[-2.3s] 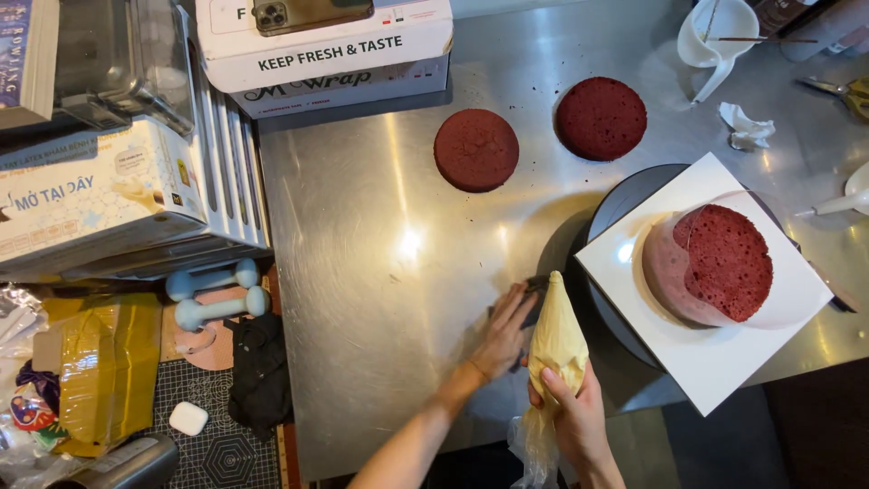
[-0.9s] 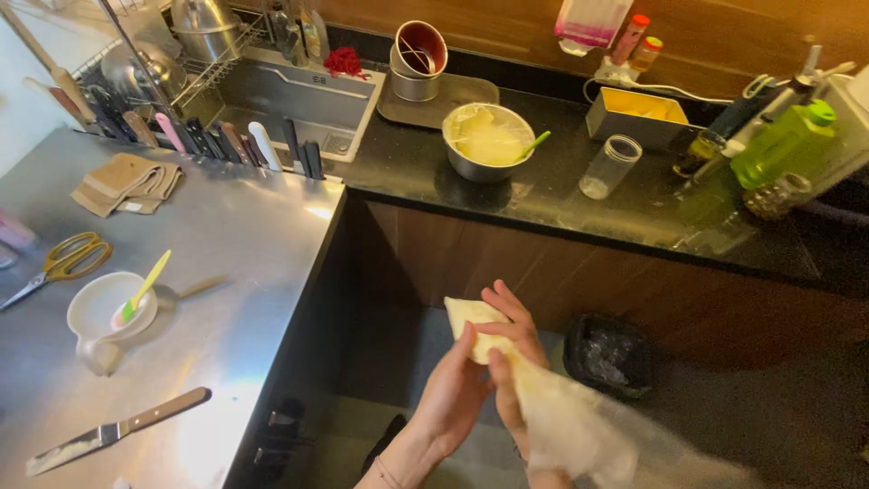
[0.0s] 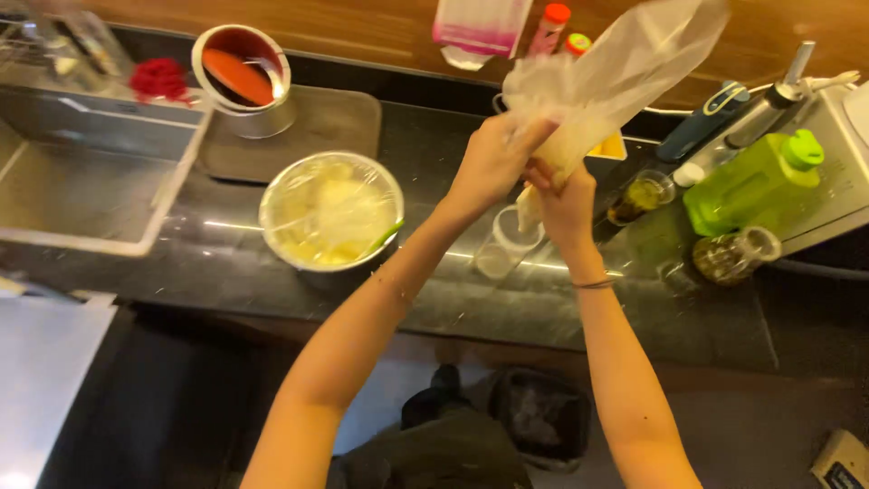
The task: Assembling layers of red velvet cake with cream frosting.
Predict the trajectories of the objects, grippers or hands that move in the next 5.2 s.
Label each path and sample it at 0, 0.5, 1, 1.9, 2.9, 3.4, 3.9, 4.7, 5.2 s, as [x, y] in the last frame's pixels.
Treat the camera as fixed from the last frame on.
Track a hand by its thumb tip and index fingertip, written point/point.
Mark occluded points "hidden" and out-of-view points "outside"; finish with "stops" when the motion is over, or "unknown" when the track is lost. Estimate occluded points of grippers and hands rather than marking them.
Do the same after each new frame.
piping bag of cream: [577, 122] [538, 211] [486, 259] [492, 262] [492, 262] [492, 262] [512, 282] [524, 265] [522, 282]
clear plastic jar: [508, 242] [508, 242] [485, 274] [489, 266] [489, 266] [489, 266] [510, 290] [520, 271] [518, 288]
metal bowl of cream frosting: [331, 212] [331, 212] [331, 212] [331, 212] [341, 246] stops
green silicone spatula: [387, 236] [387, 236] [387, 236] [355, 274] [360, 302] [396, 302] [550, 283] [577, 238] [570, 289]
left hand: [547, 131]/[546, 145] [490, 222]/[498, 229] [444, 246]/[459, 252] [277, 301]/[295, 299] [280, 290]/[300, 288] [323, 330]/[342, 335] [470, 286]/[477, 292] [477, 281]/[484, 284] [479, 288]/[485, 289]
right hand: [532, 172]/[530, 164] [566, 213]/[557, 220] [529, 270]/[518, 268] [380, 274]/[379, 270] [370, 301]/[379, 302] [413, 305]/[412, 305] [563, 296]/[561, 293] [601, 261]/[596, 262] [587, 307]/[587, 304]

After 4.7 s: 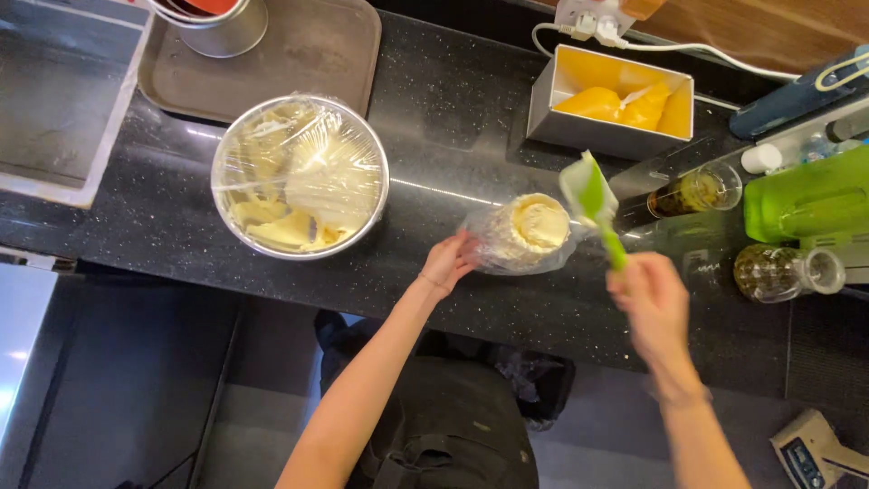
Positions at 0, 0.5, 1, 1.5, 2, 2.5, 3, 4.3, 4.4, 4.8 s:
piping bag of cream: [524, 234] [516, 249] [481, 255] stops
clear plastic jar: [517, 239] [510, 254] [476, 258] stops
metal bowl of cream frosting: [300, 177] [300, 177] [300, 177] [300, 177] [300, 177] [286, 194] [269, 192] [269, 192] [269, 192] [296, 206]
plastic wrap cover: [303, 160] [303, 160] [303, 160] [296, 178] [270, 163] stops
green silicone spatula: [603, 224] [571, 269] [657, 308] [310, 261] [312, 233] [306, 270] [320, 279] [583, 293] [463, 285] [355, 257]
left hand: [462, 234]/[470, 236] [464, 240]/[470, 240] [420, 261]/[426, 258] [231, 206]/[225, 201] [182, 194]/[212, 192] [167, 226]/[229, 224] [198, 255]/[239, 257] [397, 257]/[411, 257] [353, 281]/[372, 277] [253, 285]/[299, 285]
right hand: [629, 267]/[621, 265] [587, 298]/[588, 294] [642, 348]/[651, 347] [308, 276]/[308, 259] [327, 260]/[314, 244] [294, 273]/[306, 277] [327, 294]/[323, 294] [576, 328]/[585, 318] [488, 315]/[494, 302] [367, 276]/[356, 260]

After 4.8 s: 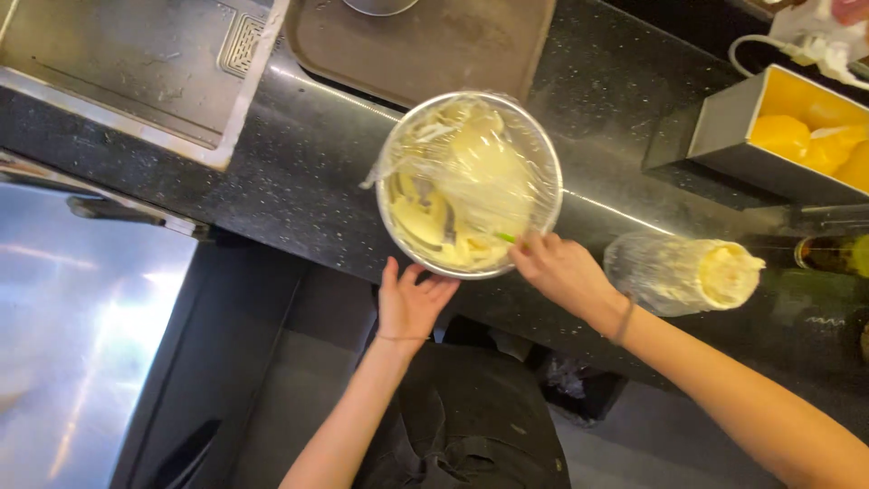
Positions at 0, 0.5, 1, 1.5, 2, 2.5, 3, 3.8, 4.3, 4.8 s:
piping bag of cream: [686, 274] [686, 274] [686, 274] [686, 274] [667, 225] [671, 217] stops
clear plastic jar: [676, 274] [676, 274] [676, 274] [676, 274] [655, 230] [659, 219] stops
metal bowl of cream frosting: [468, 185] [452, 178] [455, 186] [438, 139] [438, 139] [438, 139] [438, 139] [438, 139] [438, 139] [442, 168]
plastic wrap cover: [475, 160] [475, 160] [475, 160] [475, 160] [475, 160] [475, 160] [449, 98] [437, 106] [443, 158] [442, 164]
green silicone spatula: [505, 238] [483, 242] [458, 269] [685, 276] [735, 247] [848, 265] [473, 179] [505, 206] stops
left hand: [391, 257]/[431, 259] [391, 261]/[436, 258] [389, 265]/[432, 261] [504, 241]/[519, 243] [557, 207]/[566, 207] [542, 210]/[548, 218] [413, 72]/[417, 59] [383, 108]/[377, 93] [337, 163]/[342, 150] [336, 175]/[350, 175]
right hand: [530, 262]/[518, 245] [512, 251]/[512, 244] [493, 282]/[488, 280] [678, 297]/[668, 285] [708, 262]/[715, 255] [800, 301]/[813, 293] [493, 200]/[498, 198] [494, 134]/[486, 116] [481, 258]/[484, 251] [480, 269]/[474, 257]

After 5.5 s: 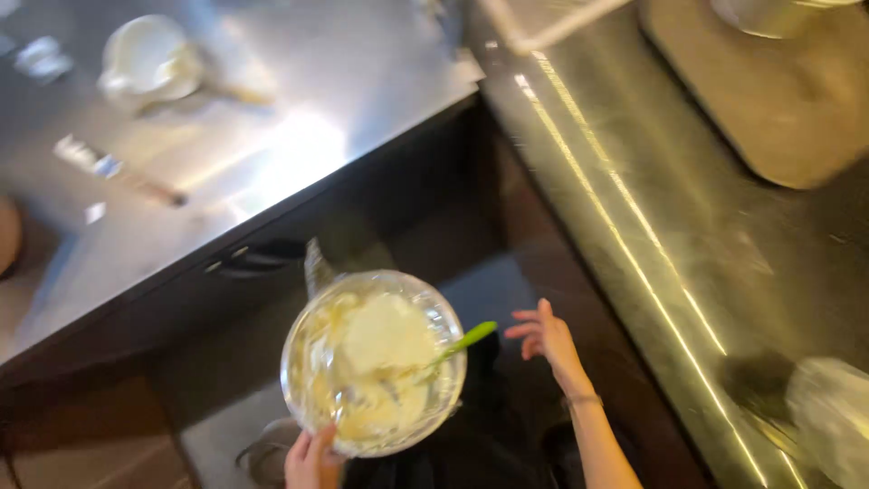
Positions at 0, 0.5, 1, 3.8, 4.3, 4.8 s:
piping bag of cream: [831, 414] hidden hidden [572, 293] [147, 212] [134, 208]
clear plastic jar: [826, 421] hidden hidden [560, 288] [157, 225] [145, 217]
metal bowl of cream frosting: [373, 363] [335, 380] [299, 395] hidden hidden hidden
plastic wrap cover: [372, 356] [343, 379] [316, 402] hidden hidden hidden
green silicone spatula: [462, 342] [406, 359] [356, 374] hidden hidden hidden
under-counter fridge door: [367, 231] [323, 268] [419, 251] [295, 263] hidden hidden
right hand: [541, 304]/[512, 318] [285, 284]/[277, 278] [471, 292]/[497, 311] unknown

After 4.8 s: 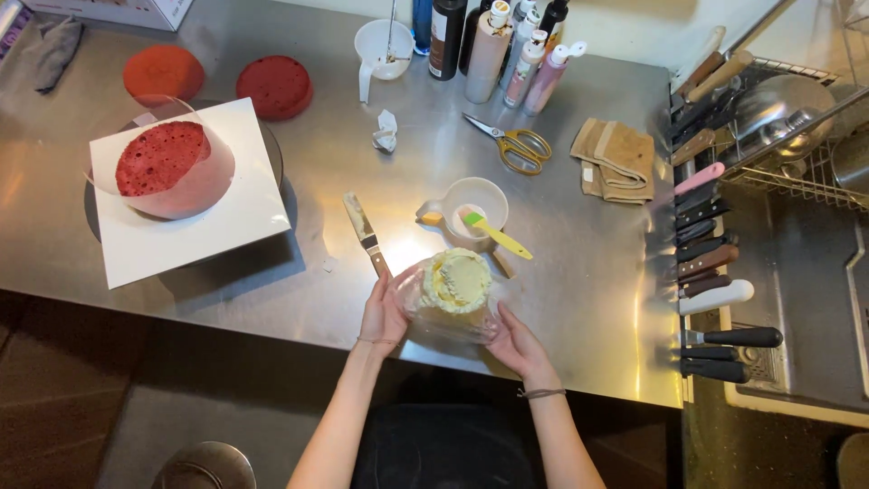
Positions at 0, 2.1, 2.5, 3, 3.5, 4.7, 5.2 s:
piping bag of cream: [449, 291] outside outside [64, 57] [75, 74] [92, 90] [115, 95]
clear plastic jar: [449, 302] [473, 275] stops
red velvet cake on white board: [176, 174] [176, 174] [176, 174] [176, 174] [164, 151] [193, 165] [178, 157]
round grey cake turntable: [197, 193] [197, 193] [197, 193] [197, 193] [197, 173] [219, 171] [205, 168]
left hand: [384, 271]/[417, 266] outside outside [51, 77]/[49, 73] [110, 133]/[118, 134] [88, 196]/[144, 221] [45, 170]/[140, 194]
right hand: [504, 302]/[483, 302] outside outside [41, 10]/[71, 17] [66, 31]/[92, 46] [94, 43]/[109, 58] [119, 46]/[133, 62]

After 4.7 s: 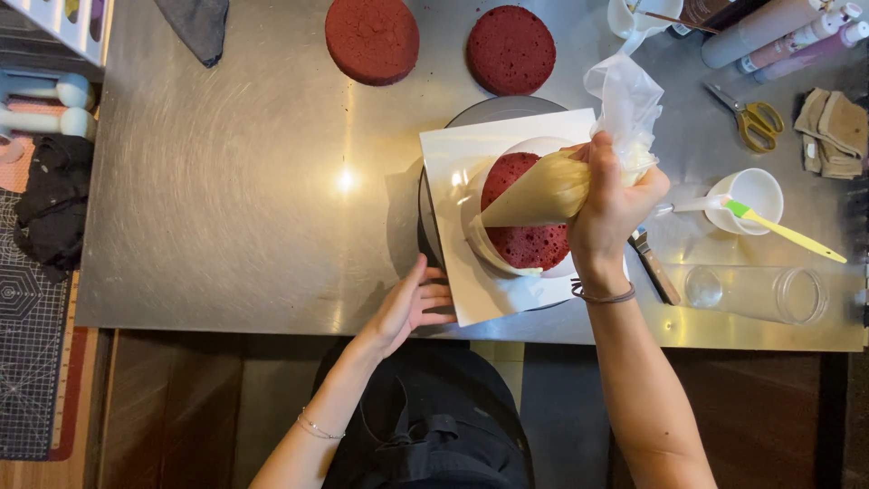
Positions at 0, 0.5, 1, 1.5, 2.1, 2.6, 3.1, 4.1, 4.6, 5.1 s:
piping bag of cream: [559, 183] [585, 189] [602, 185] [597, 167] [579, 157] [581, 150] [605, 150] [618, 223] [645, 203] [569, 205]
red velvet cake on white board: [523, 215] [540, 218] [552, 216] [546, 208] [535, 205] [522, 221] [520, 217] [511, 211] [512, 206] [505, 203]
round grey cake turntable: [513, 206] [519, 210] [520, 217] [525, 221] [525, 219] [519, 220] [519, 217] [517, 217] [521, 225] [511, 221]
left hand: [418, 259]/[446, 270] [374, 236]/[429, 237] [368, 236]/[427, 240] [357, 229]/[413, 235] [350, 232]/[414, 236] [394, 259]/[459, 274] [411, 274]/[473, 289] [386, 267]/[450, 278] [370, 253]/[431, 256] [361, 243]/[423, 242]
right hand: [605, 137]/[589, 145] [637, 144]/[621, 152] [660, 140]/[645, 153] [658, 121]/[642, 133] [636, 108]/[622, 121] [631, 105]/[616, 116] [637, 118]/[637, 117] [649, 187]/[649, 193] [687, 148]/[681, 137] [584, 171]/[577, 167]

